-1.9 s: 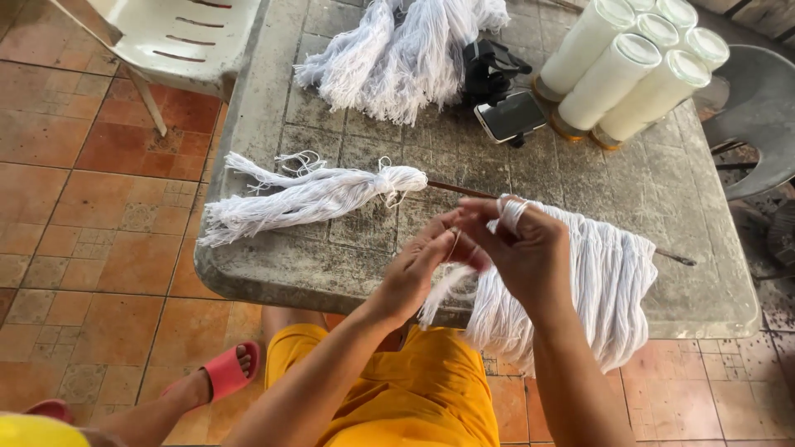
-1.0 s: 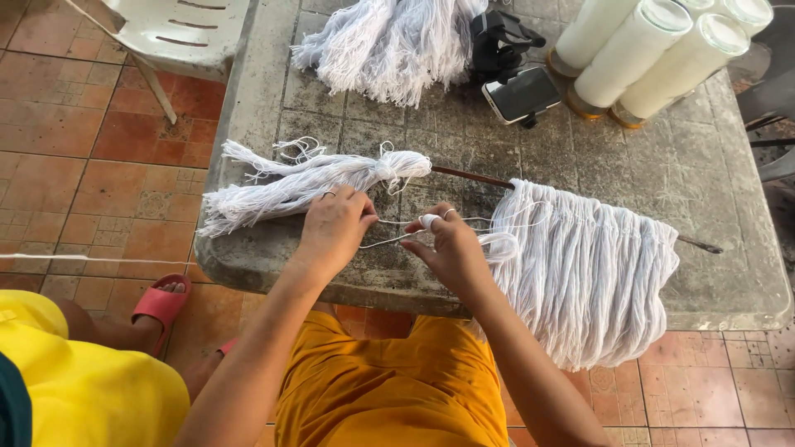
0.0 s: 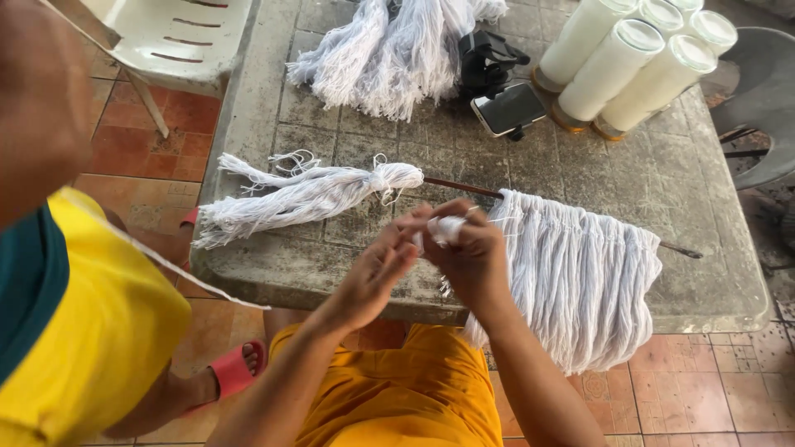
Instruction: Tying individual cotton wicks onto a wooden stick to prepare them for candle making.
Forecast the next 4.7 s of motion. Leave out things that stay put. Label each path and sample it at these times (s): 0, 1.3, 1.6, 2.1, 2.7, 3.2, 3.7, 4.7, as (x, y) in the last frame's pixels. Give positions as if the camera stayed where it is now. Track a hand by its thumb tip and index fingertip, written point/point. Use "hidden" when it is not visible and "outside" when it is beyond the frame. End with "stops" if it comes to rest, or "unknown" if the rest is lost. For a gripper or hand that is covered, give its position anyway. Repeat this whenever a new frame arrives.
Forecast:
small bunch of looped white wicks: (447, 231) (468, 282) (469, 294) (475, 292) (455, 293) (472, 296) (471, 298) (465, 284)
single white cotton wick: (419, 236) (396, 249) (409, 252) (461, 243) (452, 251) (446, 256) (456, 244) (464, 240)
left hand: (416, 248)/(437, 219) (445, 258)/(443, 255) (460, 267)/(452, 270) (456, 244)/(447, 243) (440, 247)/(441, 252) (447, 247)/(448, 260) (451, 246)/(449, 251) (455, 255)/(450, 260)
right hand: (415, 233)/(418, 226) (469, 266)/(467, 262) (470, 252)/(470, 249) (470, 252)/(472, 254) (470, 246)/(466, 258) (456, 261)/(449, 248) (456, 254)/(456, 254) (463, 251)/(457, 214)

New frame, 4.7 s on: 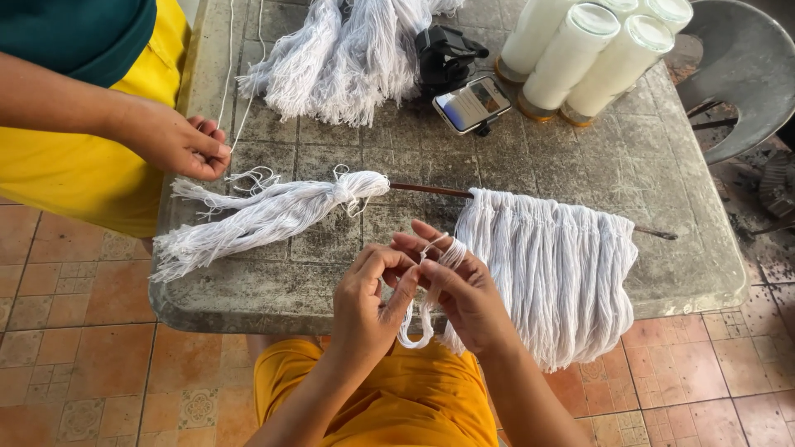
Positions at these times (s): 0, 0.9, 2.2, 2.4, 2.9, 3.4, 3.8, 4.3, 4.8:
small bunch of looped white wicks: (430, 298) (436, 319) (442, 272) (432, 268) (403, 168) (385, 179) (394, 177) (387, 180) (430, 249)
single white cotton wick: (425, 252) (412, 271) hidden hidden hidden hidden hidden hidden hidden
single white cotton wick: hidden hidden hidden hidden hidden hidden hidden (358, 201) (364, 241)
left hand: (416, 269)/(411, 275) (392, 268)/(393, 273) (429, 306)/(429, 332) (362, 291)/(365, 321) (314, 187)/(313, 189) (341, 205)/(344, 196) (338, 202)/(345, 196) (339, 203)/(344, 197) (344, 202)/(351, 199)
right hand: (424, 264)/(417, 224) (411, 289)/(420, 240) (468, 231)/(441, 224) (547, 209)/(540, 214) (377, 187)/(372, 181) (367, 197)/(371, 190) (378, 204)/(378, 195) (367, 206)/(373, 196) (408, 281)/(399, 280)

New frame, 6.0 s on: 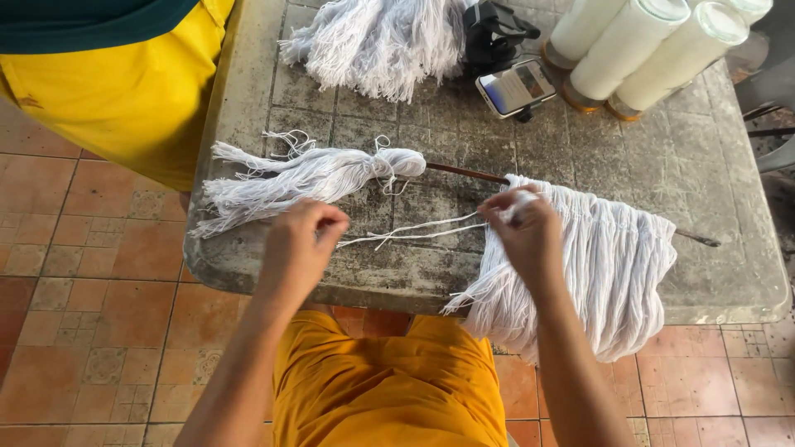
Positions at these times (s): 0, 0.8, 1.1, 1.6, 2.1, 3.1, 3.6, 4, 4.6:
small bunch of looped white wicks: (499, 255) (469, 184) (480, 187) (499, 182) (496, 191) (423, 221) (444, 281) (479, 270) (523, 233)
single white cotton wick: (410, 231) (418, 186) (429, 183) (447, 178) (434, 186) (363, 198) (395, 244) (423, 242) (385, 211)
left hand: (345, 229)/(344, 224) (398, 217)/(395, 218) (455, 216)/(441, 193) (452, 210)/(451, 206) (439, 205)/(437, 202) (319, 232)/(307, 233) (366, 269)/(377, 252) (347, 268)/(352, 266) (122, 211)/(142, 212)
right hand: (488, 211)/(488, 212) (433, 195)/(429, 192) (441, 189)/(438, 191) (465, 182)/(463, 187) (448, 194)/(450, 192) (392, 246)/(392, 239) (443, 214)/(424, 210) (520, 218)/(504, 205) (578, 156)/(587, 151)

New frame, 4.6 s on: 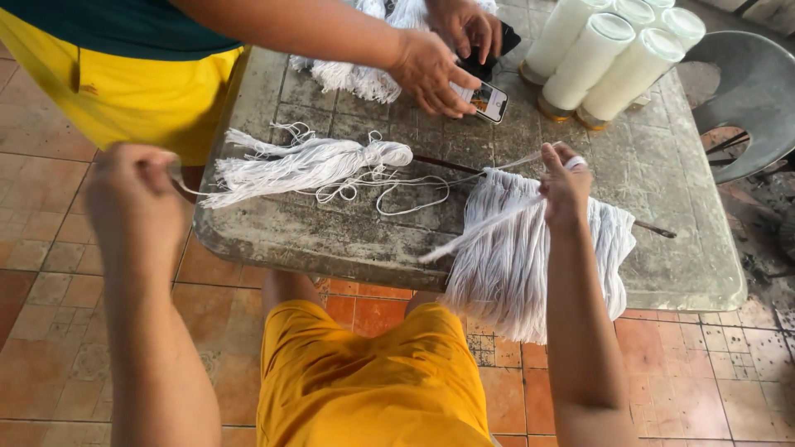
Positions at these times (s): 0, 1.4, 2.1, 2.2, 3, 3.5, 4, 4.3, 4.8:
small bunch of looped white wicks: (499, 219) (466, 246) (442, 233) (440, 227) (434, 231) (430, 230) (439, 232) stops
single white cotton wick: (373, 183) (386, 220) (377, 217) (376, 216) (354, 236) (348, 228) (356, 228) (351, 231) (367, 231)
single white cotton wick: (407, 195) (407, 195) (392, 191) (384, 190) (400, 188) stops
left hand: (149, 158)/(165, 162) (317, 223)/(317, 222) (343, 199)/(336, 199) (332, 202)/(328, 202) (347, 251)/(348, 245) (354, 255)/(344, 253) (348, 224)/(340, 227) (373, 267)/(362, 254) (361, 246)/(353, 250)
right hand: (544, 147)/(553, 145) (483, 206)/(486, 213) (420, 215)/(431, 213) (415, 221)/(424, 214) (363, 244)/(355, 238) (361, 246)/(347, 237) (374, 234)/(363, 217) (374, 246)/(368, 235) (374, 266)/(365, 236)

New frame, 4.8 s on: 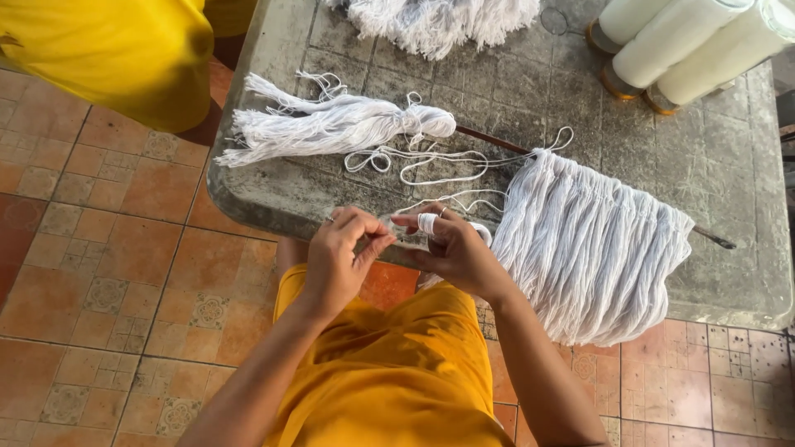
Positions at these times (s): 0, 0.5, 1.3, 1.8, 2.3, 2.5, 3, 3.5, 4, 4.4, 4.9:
small bunch of looped white wicks: (478, 230) (474, 234) (481, 245) (481, 256) (516, 243) (516, 244) (526, 250) (529, 245) (503, 263) (466, 224) (497, 242)
single white cotton wick: (400, 217) (440, 229) (462, 222) (458, 231) (448, 229) (448, 228) (446, 218) (446, 209) (442, 238) (428, 252) (403, 278)
left hand: (393, 234)/(384, 237) (425, 227)/(428, 219) (458, 246)/(452, 248) (429, 248)/(432, 238) (388, 255)/(391, 252) (392, 254)/(394, 254) (350, 243)/(358, 228) (344, 211)/(346, 218) (408, 217)/(408, 217) (424, 283)/(430, 290) (464, 246)/(472, 238)
right hand: (404, 256)/(397, 222) (437, 242)/(440, 245) (454, 225)/(450, 229) (494, 203)/(487, 213) (538, 187)/(529, 187) (540, 188)/(531, 185) (589, 185)/(577, 180) (558, 191)/(553, 192) (480, 240)/(497, 202) (428, 238)/(430, 232) (459, 253)/(468, 252)

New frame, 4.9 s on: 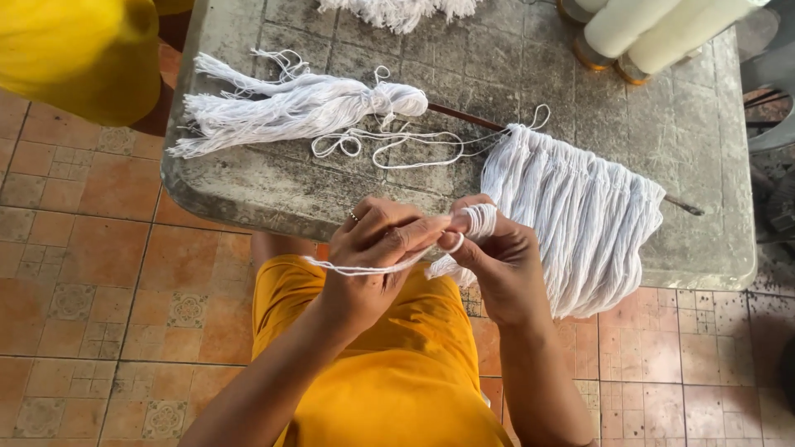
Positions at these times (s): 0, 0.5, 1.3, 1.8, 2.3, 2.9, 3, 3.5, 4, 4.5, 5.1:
small bunch of looped white wicks: (475, 223) (491, 216) (458, 233) (473, 237) (442, 228) (449, 232) (450, 233) (443, 241) (449, 230) (463, 220) (448, 235)
single white cotton wick: (379, 268) (465, 220) (438, 226) (429, 222) (429, 226) (424, 217) (424, 216) (415, 231) hidden hidden hidden
left hand: (439, 231)/(447, 222) (457, 222)/(450, 220) (426, 214)/(428, 224) (425, 208)/(425, 222) (430, 203)/(426, 216) (416, 195)/(414, 208) (416, 196)/(415, 206) (439, 237)/(428, 241) (429, 202)/(429, 205) (448, 230)/(433, 233) (447, 236)/(428, 228)
right hand: (437, 238)/(445, 236) (462, 222)/(466, 222) (460, 224)/(447, 237) (464, 222)/(443, 209) (447, 220)/(421, 215) (436, 226)/(425, 233) (439, 224)/(425, 232) (458, 232)/(438, 183) (471, 209)/(435, 193) (490, 204)/(447, 178) (469, 210)/(439, 212)

